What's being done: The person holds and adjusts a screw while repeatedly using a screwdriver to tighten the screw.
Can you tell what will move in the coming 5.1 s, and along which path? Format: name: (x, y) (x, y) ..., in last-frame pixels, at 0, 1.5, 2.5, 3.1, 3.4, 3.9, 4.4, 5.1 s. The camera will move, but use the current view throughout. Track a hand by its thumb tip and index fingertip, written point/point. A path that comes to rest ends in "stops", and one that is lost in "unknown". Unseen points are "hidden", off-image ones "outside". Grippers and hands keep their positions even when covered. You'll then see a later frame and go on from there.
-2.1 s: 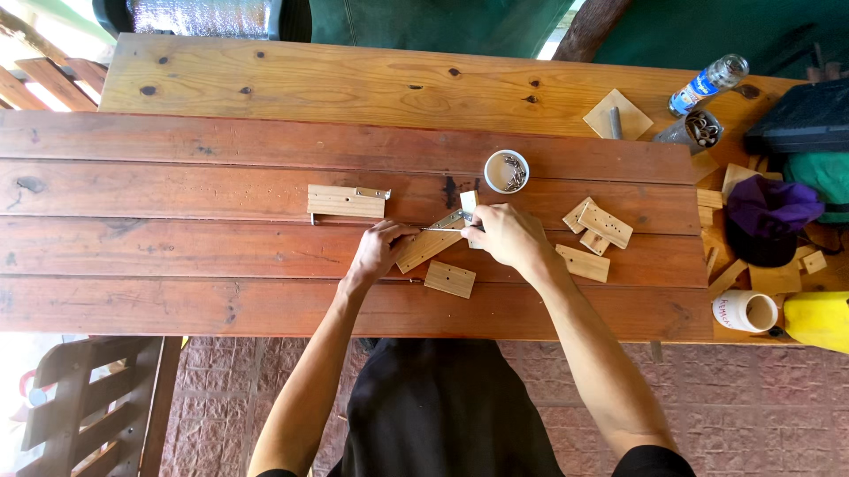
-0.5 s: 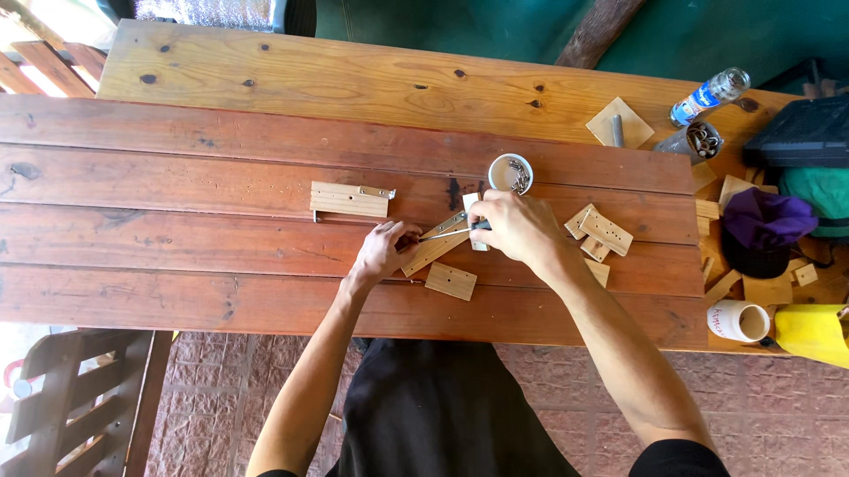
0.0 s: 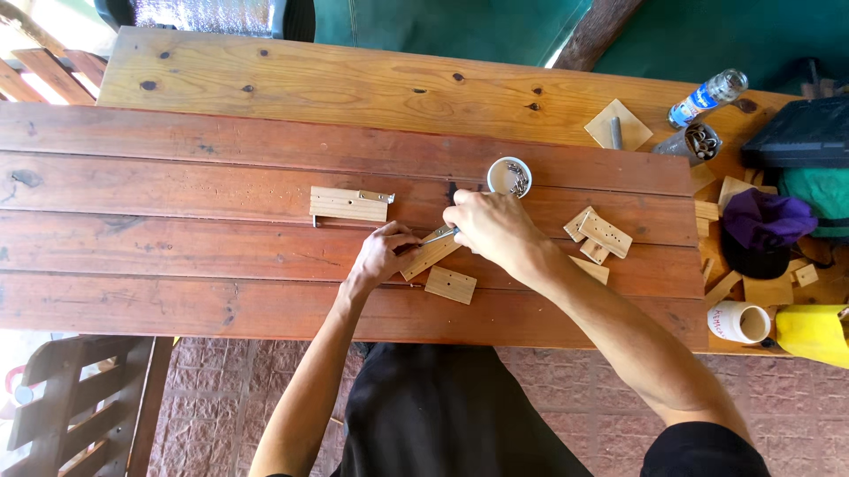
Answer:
right hand: (462, 237)/(458, 228) (423, 219)/(431, 229) (442, 229)/(446, 235) (426, 232)/(434, 245) (429, 235)/(437, 244) (427, 246)/(434, 255) (427, 228)/(425, 233) (425, 227)/(423, 231)

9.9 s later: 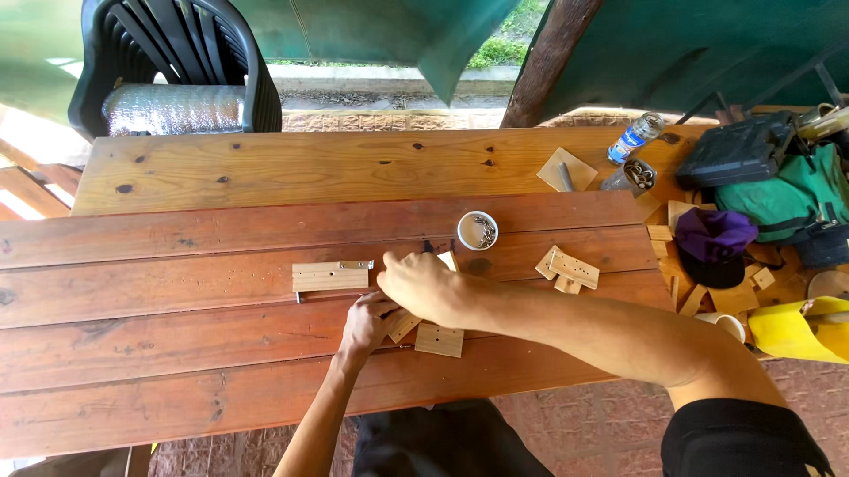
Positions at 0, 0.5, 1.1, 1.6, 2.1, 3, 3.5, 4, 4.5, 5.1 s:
right hand: (413, 286)/(404, 286) (406, 283)/(393, 277) (407, 281)/(402, 277) (415, 281)/(398, 274) (403, 283)/(397, 279) (398, 282)/(394, 284) (404, 281)/(397, 283) (401, 286)/(392, 287) (396, 294)/(395, 283) (390, 293)/(389, 267)

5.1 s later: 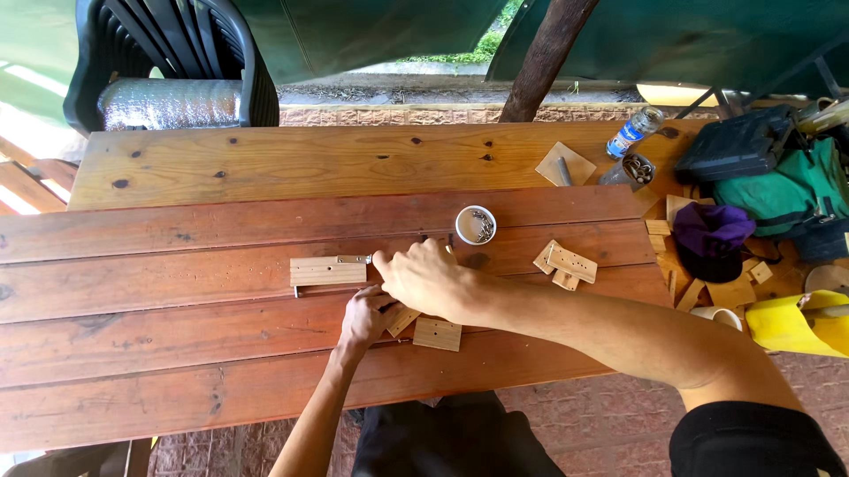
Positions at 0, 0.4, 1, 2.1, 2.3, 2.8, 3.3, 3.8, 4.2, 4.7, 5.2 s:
screwdriver with green and black handle: hidden hidden hidden (395, 277) (398, 277) (400, 272) (415, 266) (408, 269) (396, 291) (400, 299) (400, 300)
left hand: (402, 307)/(397, 303) (404, 306)/(399, 301) (404, 305)/(399, 302) (393, 304)/(396, 297) (392, 306)/(396, 297) (396, 309)/(395, 301) (396, 310)/(392, 301) (395, 308)/(390, 303) (388, 308)/(386, 306) stops
right hand: (388, 286)/(387, 260) (382, 282)/(398, 263) (397, 291)/(398, 273) (418, 302)/(416, 293) (419, 303)/(417, 293) (415, 300)/(414, 291) (402, 289)/(399, 281) (395, 294)/(394, 289) (375, 283)/(384, 300) (380, 287)/(388, 304) (382, 289)/(391, 308)

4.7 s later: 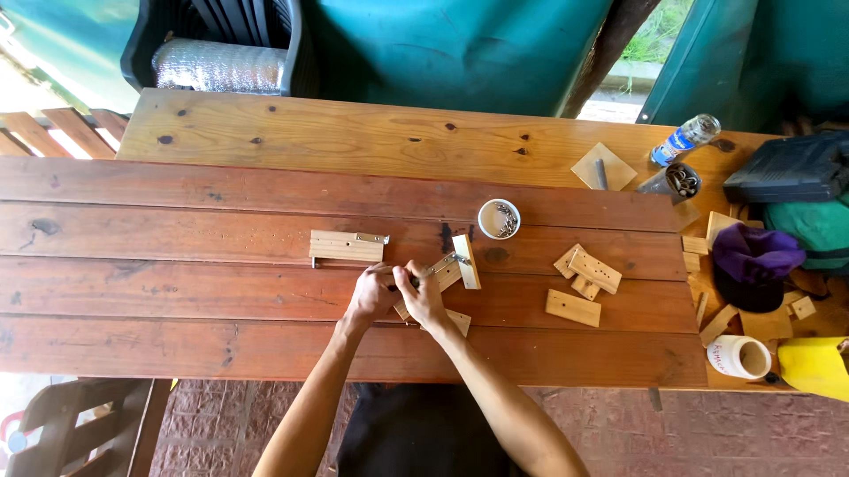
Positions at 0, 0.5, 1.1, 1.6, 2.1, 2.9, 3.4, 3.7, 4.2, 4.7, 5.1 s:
screwdriver with green and black handle: (415, 281) (416, 282) (437, 241) (442, 274) (439, 273) (434, 271) hidden hidden hidden hidden hidden
left hand: (404, 291)/(397, 291) (406, 292)/(400, 291) (409, 289)/(409, 281) stops
right hand: (397, 267)/(403, 284) (399, 269)/(405, 288) (455, 262)/(454, 247) (474, 270)/(471, 276) (472, 267)/(471, 271) (463, 254)/(460, 266) (419, 257)/(419, 265) stops

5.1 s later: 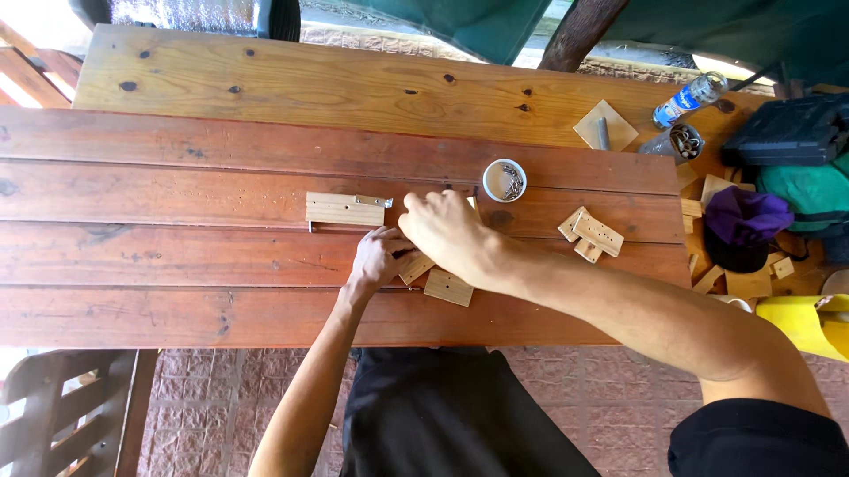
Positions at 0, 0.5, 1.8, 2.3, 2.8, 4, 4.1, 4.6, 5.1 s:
right hand: (425, 225)/(425, 234) (422, 229)/(421, 232) (420, 227)/(422, 233) (422, 224)/(424, 231) (414, 226)/(421, 236) (413, 220)/(410, 223) (410, 221)/(409, 225) (406, 216)/(409, 222) (405, 220)/(413, 203)

